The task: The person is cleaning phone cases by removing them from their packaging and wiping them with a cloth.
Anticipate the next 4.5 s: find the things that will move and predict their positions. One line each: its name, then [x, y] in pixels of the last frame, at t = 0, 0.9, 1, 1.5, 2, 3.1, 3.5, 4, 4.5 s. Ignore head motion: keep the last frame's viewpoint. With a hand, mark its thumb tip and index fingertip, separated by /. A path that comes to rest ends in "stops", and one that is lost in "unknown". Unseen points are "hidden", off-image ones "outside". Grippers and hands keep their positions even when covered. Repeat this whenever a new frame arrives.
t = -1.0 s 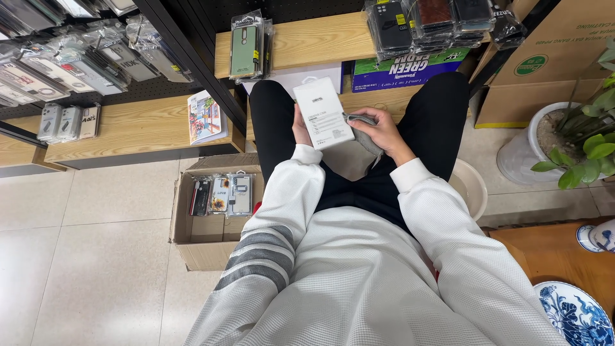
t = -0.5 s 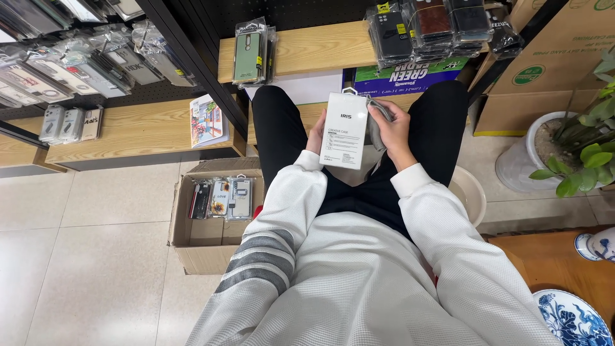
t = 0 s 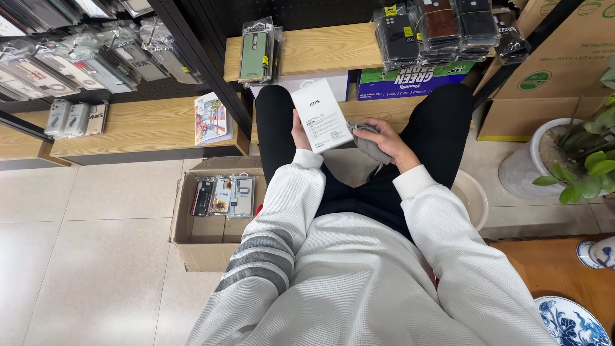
white phone case package: [322, 115] [333, 120] [335, 121] [341, 128] [345, 136] [340, 133] [344, 134] [347, 135] [351, 141]
gray cleaning cloth: [367, 144] [371, 138] [371, 139] [373, 136] [370, 139] [344, 131] [346, 133] [351, 134] [356, 129]
left hand: [297, 110]/[313, 104] [307, 111]/[320, 107] [309, 112]/[322, 107] [317, 113]/[330, 112] [328, 111]/[343, 116] [322, 122]/[334, 121] [330, 119]/[341, 118] [341, 114]/[350, 115] [349, 120]/[357, 122]
right hand: [352, 133]/[351, 128] [358, 115]/[359, 113] [358, 116]/[360, 114] [364, 115]/[365, 114] [360, 120]/[363, 115] [345, 135]/[337, 125] [346, 136]/[338, 127] [349, 136]/[341, 126] [353, 130]/[348, 119]

